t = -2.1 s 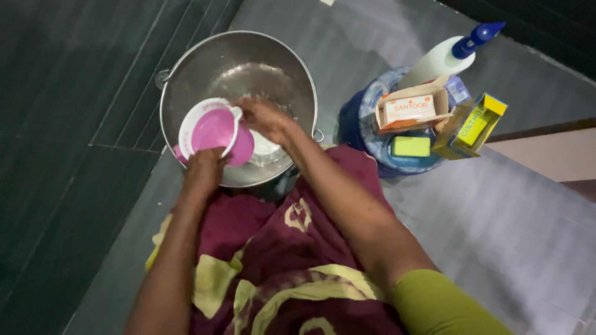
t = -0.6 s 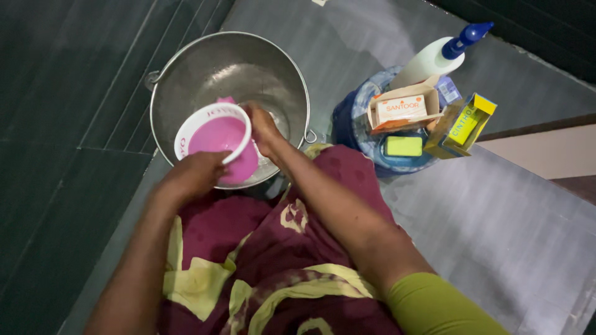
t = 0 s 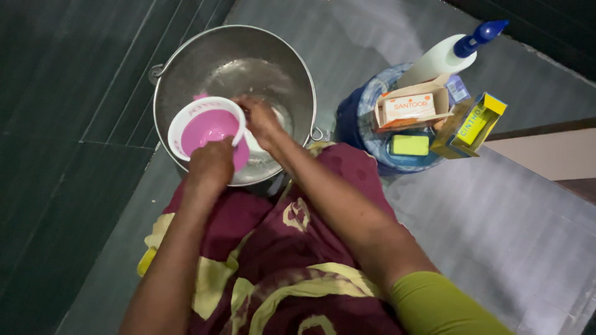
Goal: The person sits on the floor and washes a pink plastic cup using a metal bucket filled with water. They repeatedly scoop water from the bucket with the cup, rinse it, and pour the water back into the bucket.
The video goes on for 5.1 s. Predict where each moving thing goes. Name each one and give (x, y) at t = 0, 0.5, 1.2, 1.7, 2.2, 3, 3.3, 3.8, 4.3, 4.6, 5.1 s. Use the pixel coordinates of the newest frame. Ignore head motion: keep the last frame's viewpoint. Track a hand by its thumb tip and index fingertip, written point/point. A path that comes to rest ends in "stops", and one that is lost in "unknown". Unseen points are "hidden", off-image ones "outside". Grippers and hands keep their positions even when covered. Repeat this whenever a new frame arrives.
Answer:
pink plastic mug with white rim: (210, 132) (215, 123) (214, 129) (205, 114) (208, 123) (215, 132) (206, 128) (214, 123) (220, 128) (237, 141) (299, 86)
steel bucket with handle: (235, 104) (235, 104) (235, 104) (235, 104) (235, 104) (235, 104) (235, 104) (235, 104) (235, 104) (235, 104) (241, 131)
left hand: (232, 153)/(233, 148) (221, 139)/(223, 132) (240, 149)/(238, 136) (226, 146)/(224, 141) (242, 149)/(235, 140) (231, 146)/(225, 142) (236, 139)/(233, 133) (244, 139)/(240, 132) (233, 155)/(241, 148) (242, 167)/(254, 163) (240, 153)/(227, 133)
right hand: (240, 96)/(228, 100) (216, 124)/(222, 103) (244, 113)/(237, 110) (267, 109)/(267, 106) (250, 96)/(237, 102) (239, 128)/(235, 118) (245, 112)/(242, 110) (252, 100)/(239, 112) (261, 140)/(267, 135) (259, 164)/(254, 155) (308, 97)/(307, 82)

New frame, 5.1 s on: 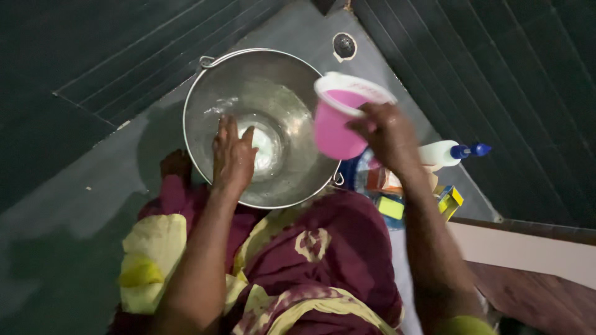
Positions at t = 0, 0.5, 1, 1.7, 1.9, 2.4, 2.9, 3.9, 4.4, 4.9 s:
pink plastic mug with white rim: (346, 116) (410, 94) (476, 32) (289, 146) (273, 148) (278, 140) (248, 139) (421, 118) (436, 109) (428, 92)
steel bucket with handle: (262, 128) (263, 128) (267, 129) (272, 130) (271, 124) (268, 110) (265, 111) (260, 133) (263, 136) (266, 138)
left hand: (255, 148)/(250, 125) (263, 154)/(256, 137) (264, 156)/(256, 143) (232, 152)/(232, 146) (228, 154)/(229, 147) (234, 150)/(232, 143) (242, 155)/(241, 144) (250, 148)/(241, 147) (253, 151)/(243, 150) (255, 153)/(244, 152)
right hand: (351, 128)/(355, 115) (400, 100)/(405, 94) (462, 43)/(466, 35) (294, 136)/(297, 131) (281, 154)/(280, 153) (274, 158)/(273, 152) (261, 157)/(257, 158) (429, 112)/(424, 101) (443, 102)/(441, 98) (430, 90)/(428, 85)

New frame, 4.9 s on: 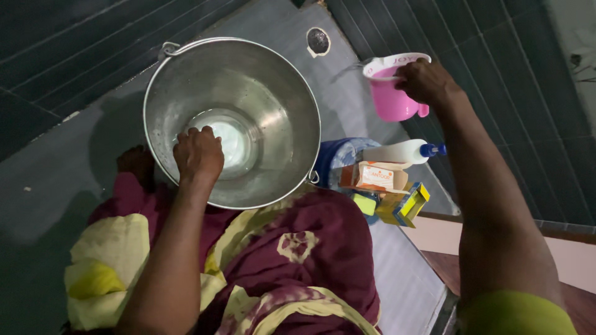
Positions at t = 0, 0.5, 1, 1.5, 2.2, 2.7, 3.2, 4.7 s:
pink plastic mug with white rim: (397, 87) (399, 93) (448, 76) (487, 34) (252, 124) (239, 123) (212, 130) (405, 89)
steel bucket with handle: (232, 124) (232, 124) (231, 123) (233, 124) (243, 117) (227, 95) (235, 96) (237, 124)
left hand: (220, 139)/(207, 138) (220, 141)/(208, 141) (220, 141)/(208, 142) (220, 143)/(207, 142) (196, 150)/(197, 142) (194, 150)/(196, 144) (209, 153)/(208, 141) (228, 151)/(222, 153)
right hand: (399, 85)/(397, 80) (400, 92)/(400, 92) (443, 100)/(437, 84) (446, 55)/(454, 55) (266, 144)/(263, 140) (240, 149)/(238, 142) (222, 157)/(223, 153) (407, 83)/(412, 76)

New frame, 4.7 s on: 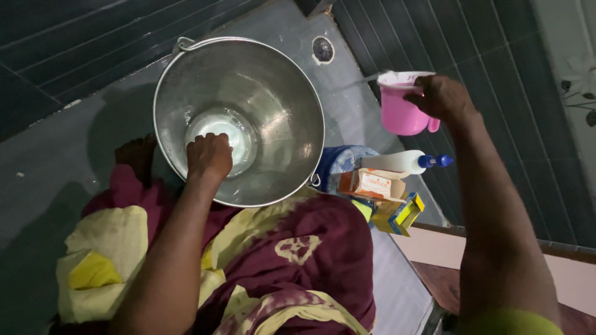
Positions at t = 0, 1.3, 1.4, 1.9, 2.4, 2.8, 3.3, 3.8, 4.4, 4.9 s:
pink plastic mug with white rim: (406, 103) (420, 133) (445, 148) (484, 277) (449, 243) (358, 192) (285, 215) (276, 205) (256, 197) (350, 62)
steel bucket with handle: (239, 122) (244, 109) (244, 104) (264, 102) (252, 98) stops
left hand: (229, 148)/(223, 149) (229, 143)/(221, 138) (228, 141)/(225, 132) (241, 154)/(238, 146) (218, 195)/(213, 163) (215, 266)/(234, 257) (222, 260)/(243, 259) (220, 261)/(240, 258) (242, 239)/(256, 236) (250, 239)/(250, 226)
right hand: (409, 97)/(414, 91) (428, 155)/(434, 149) (455, 177)/(459, 170) (483, 305)/(490, 295) (457, 283)/(460, 275) (366, 215)/(371, 204) (290, 197)/(294, 197) (282, 217)/(284, 210) (276, 189)/(282, 176) (387, 64)/(378, 78)

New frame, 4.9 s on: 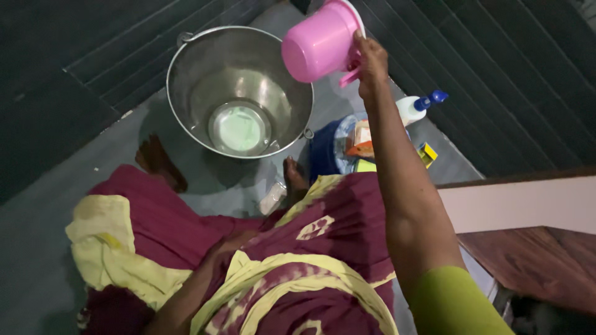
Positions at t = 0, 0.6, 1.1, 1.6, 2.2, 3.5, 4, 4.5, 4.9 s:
pink plastic mug with white rim: (321, 42) (228, 120) (171, 126) (165, 120) (166, 116) (211, 121) (208, 128) stops
steel bucket with handle: (240, 93) (240, 93) (250, 99) (253, 95) (258, 108) (250, 111) (248, 115) (260, 112) (276, 99)
left hand: (266, 221)/(267, 212) (217, 141)/(221, 137) (163, 151)/(157, 139) (159, 145)/(152, 133) (160, 143)/(154, 130) (196, 140)/(197, 127) (193, 146)/(191, 133) stops
right hand: (355, 33)/(352, 48) (258, 148)/(262, 110) (323, 107)/(326, 106) (319, 106)/(312, 104) (312, 136)/(302, 135) (304, 155)/(309, 161) (316, 126)/(322, 130) (325, 132)/(324, 142) (329, 134)/(324, 142)

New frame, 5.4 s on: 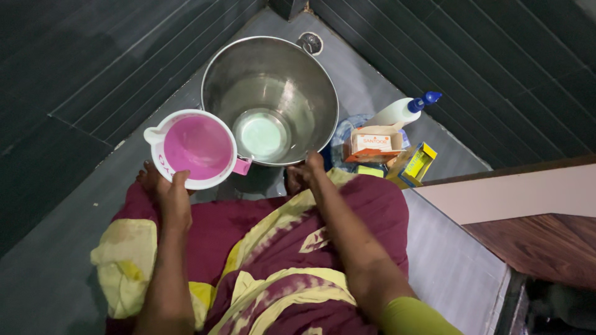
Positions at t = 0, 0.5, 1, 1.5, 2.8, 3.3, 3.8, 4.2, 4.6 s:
pink plastic mug with white rim: (197, 148) (192, 147) (193, 146) (193, 144) (135, 145) (147, 148) (172, 145) (176, 136) (183, 126)
steel bucket with handle: (270, 102) (264, 102) (267, 98) (264, 105) (258, 112) (259, 111) (262, 111) (260, 107) (259, 106)
left hand: (185, 171)/(178, 155) (181, 172)/(180, 158) (183, 170)/(175, 152) (183, 170)/(175, 154) (142, 174)/(123, 164) (150, 176)/(137, 168) (164, 173)/(149, 159) (171, 165)/(157, 152) (164, 152)/(140, 118)
right hand: (306, 146)/(298, 149) (284, 152)/(285, 160) (303, 166)/(313, 147) (291, 184)/(281, 178) (300, 70)/(304, 68) (334, 82)/(332, 85) (332, 87)/(338, 81) (330, 89)/(329, 86) (325, 94)/(326, 88)

